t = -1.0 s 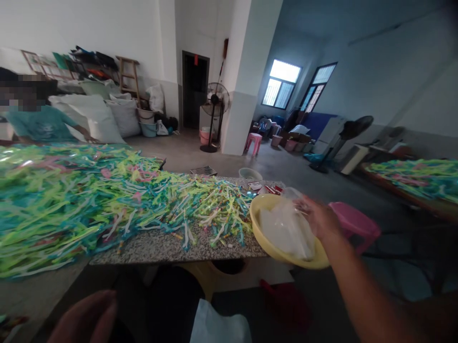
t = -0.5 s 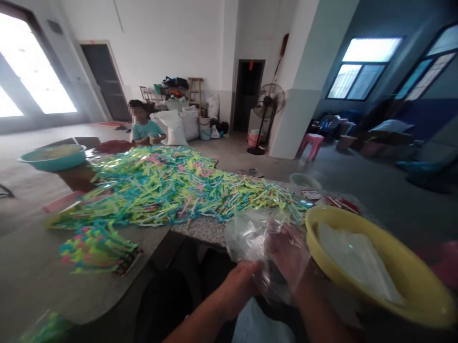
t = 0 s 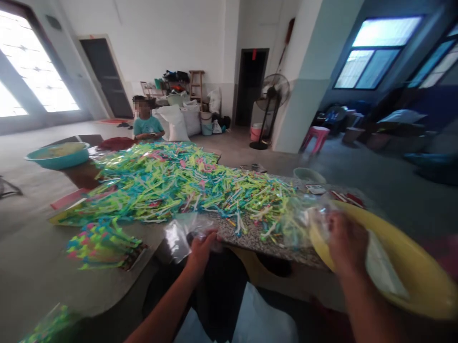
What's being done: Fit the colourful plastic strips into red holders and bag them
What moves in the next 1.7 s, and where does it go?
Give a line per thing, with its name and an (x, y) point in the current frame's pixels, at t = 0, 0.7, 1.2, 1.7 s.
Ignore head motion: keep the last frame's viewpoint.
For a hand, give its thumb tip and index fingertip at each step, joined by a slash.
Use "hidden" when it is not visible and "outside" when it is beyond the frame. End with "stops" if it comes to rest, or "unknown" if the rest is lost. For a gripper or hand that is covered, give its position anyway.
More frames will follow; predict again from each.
clear plastic bag: (185, 234) (205, 247) (228, 270) (218, 281)
clear plastic bag: (309, 219) (334, 227) (340, 242) hidden
left hand: (216, 232)/(216, 231) (221, 261)/(215, 275) (213, 284)/(217, 286) (194, 279)/(205, 261)
right hand: (324, 217)/(323, 223) (329, 233)/(334, 238) (324, 228)/(321, 230) (231, 264)/(229, 255)

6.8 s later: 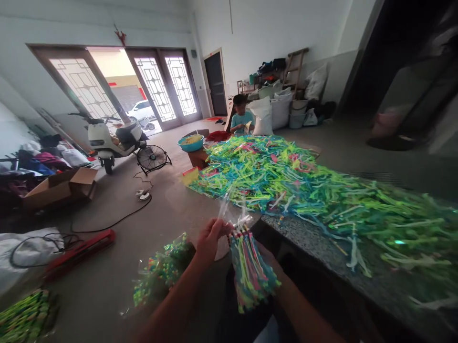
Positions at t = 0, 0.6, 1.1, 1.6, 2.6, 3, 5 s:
clear plastic bag: (230, 215) (266, 245) (275, 266) (273, 270) (274, 274) (275, 277) (286, 275)
bundle of colourful strips in red holders: (250, 267) (275, 305) outside outside outside outside (292, 237)
left hand: (220, 219)/(223, 226) (276, 243)/(271, 249) (280, 282)/(276, 286) (279, 291)/(269, 293) (263, 299)/(260, 302) (253, 287)/(254, 288) (275, 245)/(270, 244)

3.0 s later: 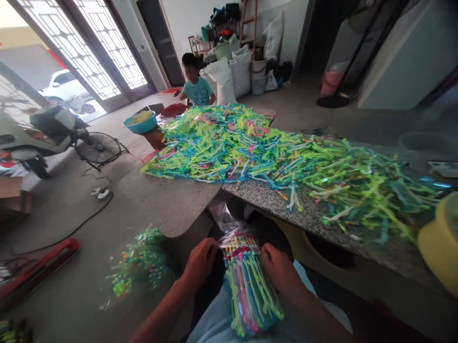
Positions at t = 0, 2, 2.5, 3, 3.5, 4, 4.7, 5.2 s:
clear plastic bag: (233, 233) (239, 230) (241, 265) (234, 239) (239, 232) (245, 251) (244, 245) (249, 263)
bundle of colourful strips in red holders: (248, 282) (242, 198) (242, 247) (250, 285) (258, 296) (255, 308) (242, 303) (237, 315)
left hand: (215, 247)/(216, 248) (228, 208)/(223, 208) (224, 262)/(228, 271) (228, 275)/(230, 272) (228, 277)/(226, 281) (227, 283)/(225, 294) (227, 255)/(224, 261) (221, 279)/(219, 287)
right hand: (261, 250)/(263, 260) (256, 200)/(259, 206) (262, 243)/(266, 253) (273, 257)/(272, 265) (277, 261)/(273, 270) (274, 292)/(278, 305) (273, 288)/(274, 299) (271, 319)/(274, 332)

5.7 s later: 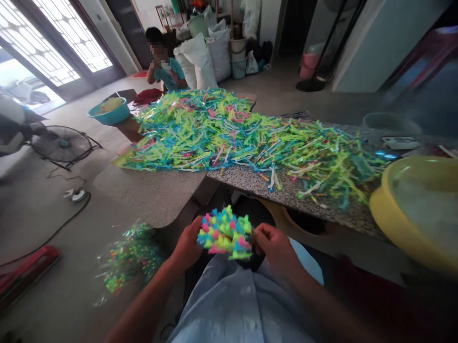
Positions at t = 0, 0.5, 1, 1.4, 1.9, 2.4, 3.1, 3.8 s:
clear plastic bag: (229, 250) (236, 233) (229, 243) (232, 242) (237, 243) (236, 244) (214, 229) (123, 287)
bundle of colourful strips in red holders: (226, 234) (231, 210) (226, 233) (229, 231) (230, 232) (232, 240) (216, 228) (124, 285)
left hand: (209, 236)/(210, 230) (211, 214)/(213, 216) unknown
right hand: (254, 235)/(255, 245) (252, 204)/(255, 211) (248, 223)/(251, 231) (250, 236)/(252, 243) (256, 242)/(258, 252) (262, 244)/(265, 256) (250, 214)/(255, 229) (209, 217)/(218, 224)

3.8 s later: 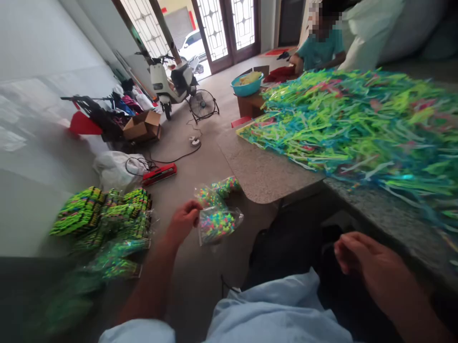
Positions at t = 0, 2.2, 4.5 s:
left hand: (199, 214)/(200, 211) (415, 244)/(398, 234) (428, 260)/(438, 263)

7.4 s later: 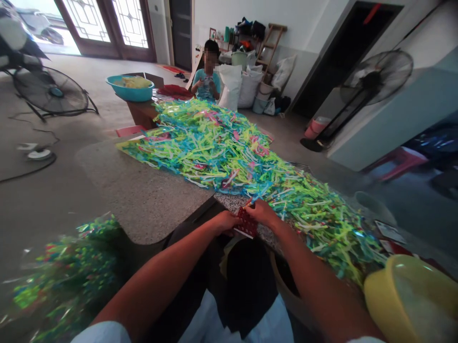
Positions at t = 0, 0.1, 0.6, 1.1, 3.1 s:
blue plastic strip: (259, 196) (260, 197) (272, 202) (277, 201) hidden
left hand: (244, 223)/(244, 227) (244, 225)/(243, 226) (238, 212)/(235, 207) (237, 213)/(236, 208) (190, 220)/(193, 214)
right hand: (247, 208)/(248, 212) (248, 208)/(249, 213) (256, 213)/(254, 216) (257, 213)/(255, 216) unknown

